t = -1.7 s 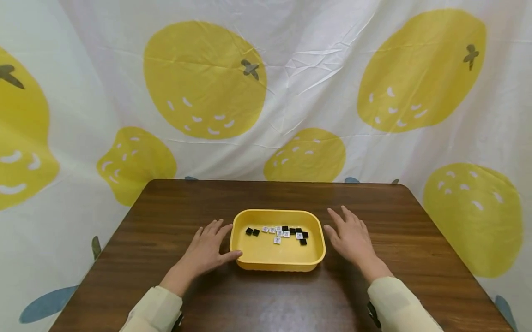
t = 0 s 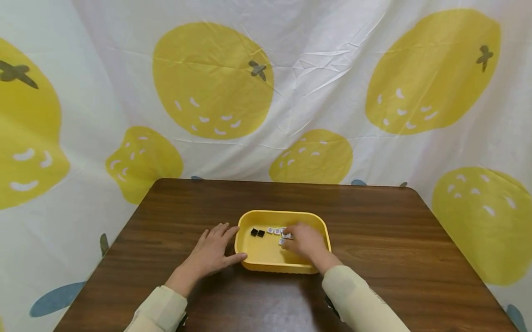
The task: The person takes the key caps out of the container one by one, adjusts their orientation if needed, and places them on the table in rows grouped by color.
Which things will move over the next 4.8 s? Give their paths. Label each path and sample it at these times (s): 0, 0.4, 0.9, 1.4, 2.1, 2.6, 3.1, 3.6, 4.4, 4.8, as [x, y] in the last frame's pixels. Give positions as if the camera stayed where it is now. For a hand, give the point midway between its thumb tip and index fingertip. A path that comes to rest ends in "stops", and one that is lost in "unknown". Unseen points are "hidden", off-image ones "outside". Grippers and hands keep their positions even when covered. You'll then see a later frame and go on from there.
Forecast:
white key cap: [282, 242] [281, 240] [280, 241] [282, 237] [320, 213] [342, 236] [338, 242] stops
right hand: [285, 236] [282, 236] [282, 235] [280, 233] [318, 209] [340, 232] [336, 237] [340, 241] [336, 224] [321, 215]

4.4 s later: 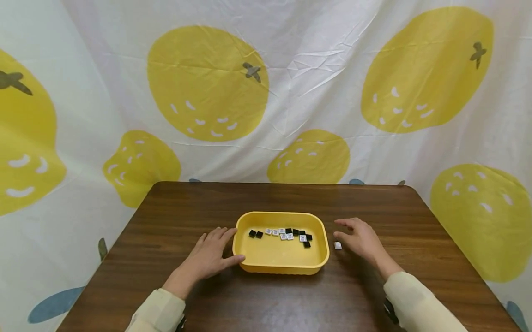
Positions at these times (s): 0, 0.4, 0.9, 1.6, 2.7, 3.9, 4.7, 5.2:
white key cap: [283, 236] [283, 236] [283, 236] [283, 236] [282, 238] [333, 224] [347, 243] [347, 246]
right hand: [334, 223] [318, 214] [293, 221] [284, 231] [282, 234] [330, 220] [346, 240] [346, 243]

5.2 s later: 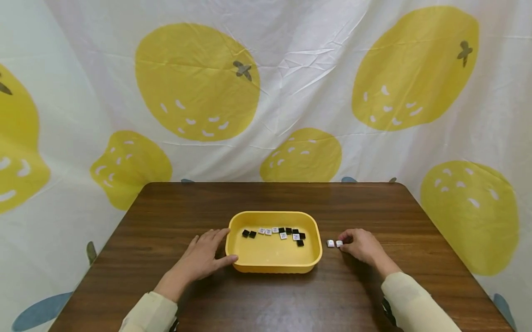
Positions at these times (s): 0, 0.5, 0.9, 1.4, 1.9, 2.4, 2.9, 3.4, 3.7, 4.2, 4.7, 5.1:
white key cap: [283, 236] [283, 236] [283, 236] [283, 236] [283, 236] [283, 236] [283, 236] [283, 236] [283, 238] [278, 240] [277, 235] [284, 222]
right hand: [338, 241] [337, 241] [336, 239] [328, 225] [306, 218] [289, 224] [282, 229] [283, 230] [285, 233] [281, 236] [275, 230] [284, 220]

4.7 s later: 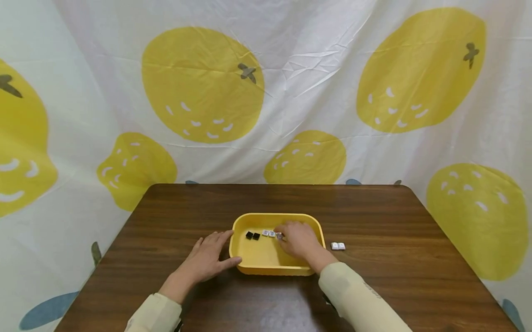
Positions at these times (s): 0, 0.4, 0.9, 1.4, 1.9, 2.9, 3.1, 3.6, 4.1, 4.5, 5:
white key cap: [280, 237] [288, 223] [319, 217] [348, 233] [351, 244] stops
right hand: [279, 232] [287, 222] [318, 215] [345, 230] [350, 242] [347, 243] [347, 243] [346, 240] [335, 225] [316, 217] [289, 222]

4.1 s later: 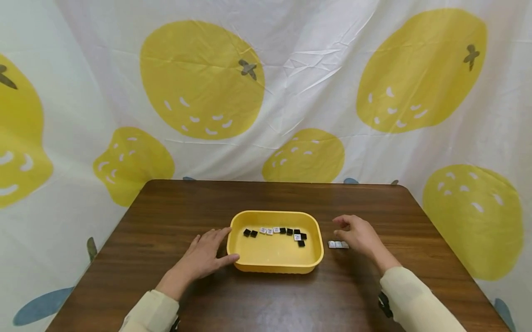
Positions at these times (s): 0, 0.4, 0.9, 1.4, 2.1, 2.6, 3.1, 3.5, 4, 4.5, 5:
white key cap: [269, 231] [269, 231] [269, 231] [269, 231] [269, 231] [268, 233] [268, 231] [272, 227] [288, 219] [314, 216] [337, 220]
right hand: [333, 223] [314, 216] [287, 220] [277, 224] [271, 228] [270, 232] [267, 229] [272, 225] [288, 217] [312, 214] [335, 216]

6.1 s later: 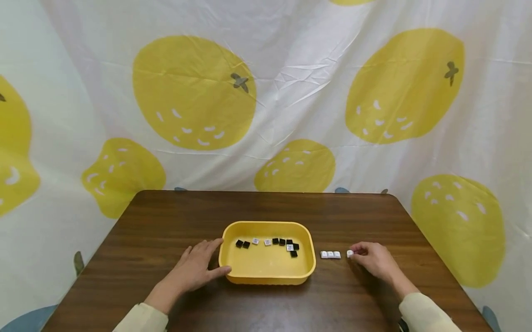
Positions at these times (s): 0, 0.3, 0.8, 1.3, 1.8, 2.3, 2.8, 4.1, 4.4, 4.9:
right hand: [348, 249] [345, 250] [344, 252] [343, 248] [327, 229] [298, 227] [273, 235] [269, 244] [267, 241] [262, 240]

